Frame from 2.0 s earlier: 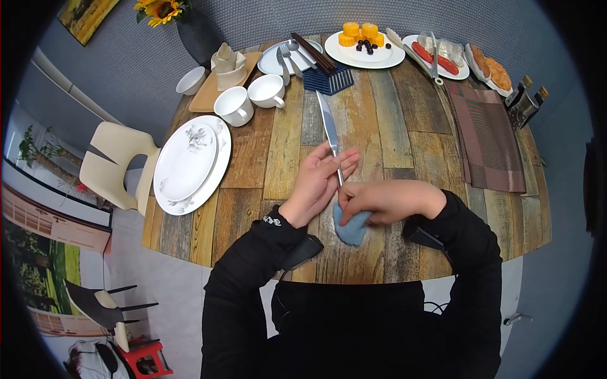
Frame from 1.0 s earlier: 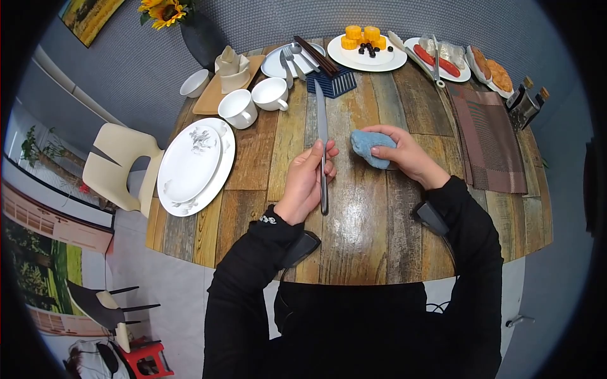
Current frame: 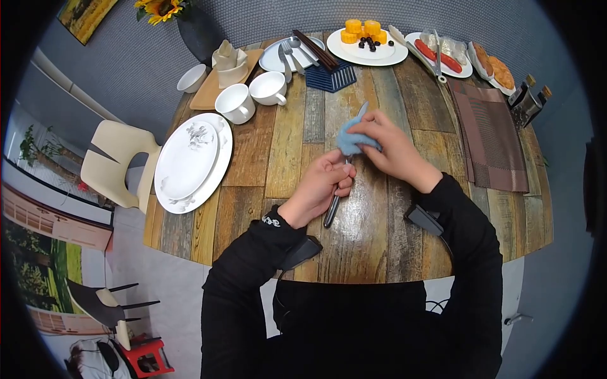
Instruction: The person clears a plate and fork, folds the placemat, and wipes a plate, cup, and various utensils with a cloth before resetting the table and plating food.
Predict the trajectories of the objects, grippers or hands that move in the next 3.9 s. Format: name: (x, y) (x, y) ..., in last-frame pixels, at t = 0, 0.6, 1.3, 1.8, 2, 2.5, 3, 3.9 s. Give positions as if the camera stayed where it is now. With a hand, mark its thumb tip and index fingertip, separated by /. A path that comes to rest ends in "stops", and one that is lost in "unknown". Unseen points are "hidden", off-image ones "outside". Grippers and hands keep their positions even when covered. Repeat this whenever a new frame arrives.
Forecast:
silver table knife: (345, 167) (348, 160) (335, 154) (323, 147) (315, 143) (312, 143) (282, 122) (283, 51)
light blue cloth: (355, 138) (375, 111) (337, 192) (347, 231) (353, 174) (348, 160) (355, 164) (355, 164)
left hand: (351, 168)/(356, 154) (350, 165)/(355, 146) (325, 153)/(342, 138) (327, 150)/(328, 133) (316, 145)/(317, 131) (314, 143)/(318, 131) (294, 129)/(291, 113) (289, 142)/(297, 135)
right hand: (365, 146)/(353, 132) (380, 116)/(377, 97) (351, 196)/(338, 187) (359, 229)/(340, 223) (362, 176)/(352, 160) (349, 172)/(342, 146) (295, 162)/(309, 150) (289, 57)/(298, 66)

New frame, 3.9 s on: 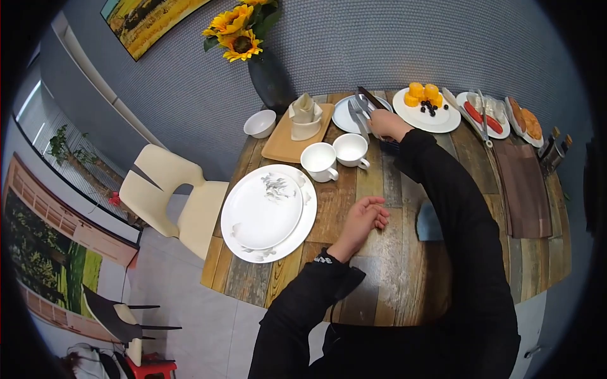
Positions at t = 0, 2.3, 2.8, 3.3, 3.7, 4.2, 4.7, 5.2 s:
silver table knife: (365, 116) (353, 114) (353, 114) (354, 113) (355, 113) (361, 122) stops
right hand: (371, 123)/(378, 131) (358, 125)/(360, 125) (358, 126)/(359, 126) (355, 125)/(361, 123) (361, 123)/(363, 123) (366, 118)/(368, 116) (388, 144)/(388, 141) (442, 205)/(440, 201)

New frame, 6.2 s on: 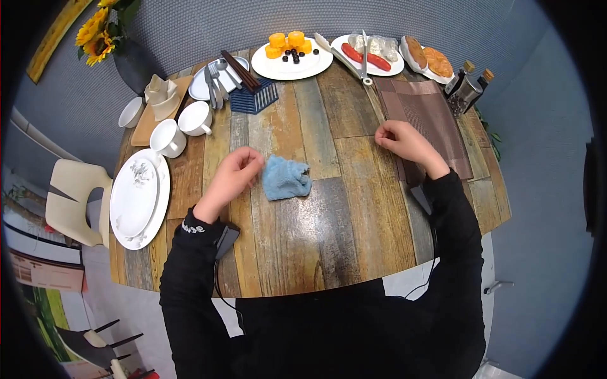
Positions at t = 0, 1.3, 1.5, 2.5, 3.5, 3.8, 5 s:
light blue cloth: (285, 178) (323, 154) (332, 157) (319, 164) (324, 168) (328, 163) (390, 161)
left hand: (264, 163)/(263, 166) (319, 147)/(321, 143) (313, 152)/(319, 153) (284, 153)/(276, 138) (309, 162)/(301, 152) (308, 152)/(297, 138) (323, 185)/(333, 182)
right hand: (380, 141)/(382, 139) (346, 163)/(336, 156) (348, 154)/(343, 151) (350, 170)/(345, 166) (345, 165)/(348, 154) (352, 152)/(357, 139) (406, 150)/(399, 141)

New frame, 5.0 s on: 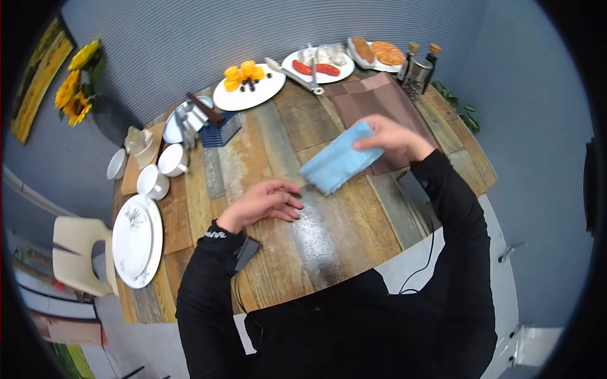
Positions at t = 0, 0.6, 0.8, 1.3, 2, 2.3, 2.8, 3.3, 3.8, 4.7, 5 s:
light blue cloth: (341, 158) (441, 119) (448, 127) stops
brown woven placemat: (344, 114) (344, 114) (344, 114) (344, 114) (344, 114) (344, 114) (344, 114) (362, 139) (362, 139) (302, 198) (269, 214)
brown woven placemat: (387, 112) (387, 112) (387, 112) (387, 112) (389, 120) (388, 120) (385, 119) (386, 119) (394, 115) (387, 118) (383, 124)
left hand: (287, 195)/(298, 191) (287, 194)/(297, 192) (289, 195)/(299, 193) (291, 197)/(298, 195) (298, 197)/(305, 195) (327, 181)/(334, 179) (362, 154)/(362, 150) (360, 141)/(360, 141) (346, 167)/(345, 161) (267, 244)/(268, 232) (237, 260)/(239, 248)
right hand: (356, 144)/(350, 138) (459, 127)/(449, 118) (468, 137)/(454, 132) (364, 143)/(368, 128) (366, 130)/(361, 119) (362, 142)/(369, 137) (363, 137)/(371, 133) (372, 131)/(371, 131) (385, 134)/(378, 131) (363, 130)/(359, 120) (300, 155)/(314, 141)

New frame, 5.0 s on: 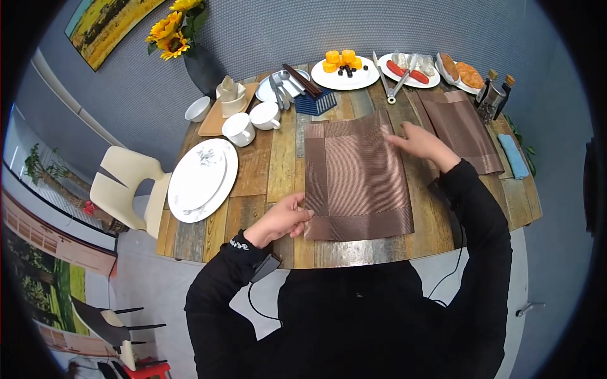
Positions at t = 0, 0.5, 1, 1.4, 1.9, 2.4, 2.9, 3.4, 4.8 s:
brown woven placemat: (357, 178) (323, 187) (350, 188) (383, 181) (378, 180) (341, 189) (342, 186) (343, 183) (332, 183)
left hand: (313, 213)/(317, 204) (278, 178)/(298, 179) (360, 180)/(367, 155) (353, 182)/(351, 152) (322, 208)/(324, 163) (284, 211)/(293, 165) (317, 221)/(324, 170) unknown
right hand: (392, 137)/(404, 130) (360, 167)/(363, 148) (386, 123)/(374, 137) (442, 143)/(432, 141) (455, 153)/(447, 153) (437, 187)/(446, 191) (399, 214)/(383, 166) (399, 211)/(382, 164) (233, 167)/(238, 172)

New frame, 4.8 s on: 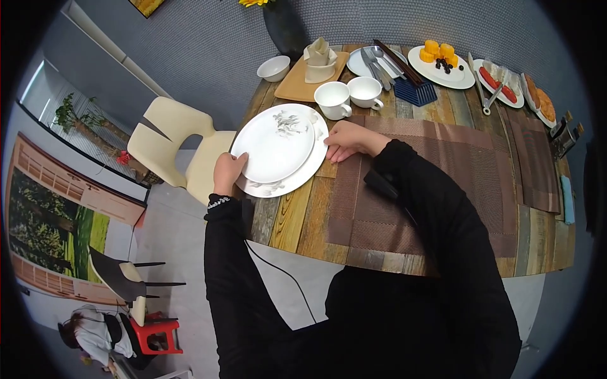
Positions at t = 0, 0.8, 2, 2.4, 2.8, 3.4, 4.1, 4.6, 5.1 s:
large white patterned plate: (281, 152) (283, 156) (326, 193) (326, 192) (326, 194) (325, 193) (401, 189) (441, 185) (441, 188)
small white patterned plate: (276, 145) (268, 148) (269, 129) stops
left hand: (245, 157)/(235, 165) (234, 159)/(237, 161) (238, 145)/(242, 145) (241, 146)/(242, 150) (236, 141)/(239, 154) (273, 176)/(266, 182) (354, 163)/(342, 165) (400, 156)/(383, 153) (399, 160)/(382, 158)
right hand: (325, 142)/(328, 149) (320, 151)/(320, 153) (378, 185)/(375, 185) (378, 180)/(374, 185) (377, 181)/(375, 187) (379, 183)/(378, 188) (456, 178)/(455, 185) (489, 179)/(489, 189) (490, 181)/(494, 193)

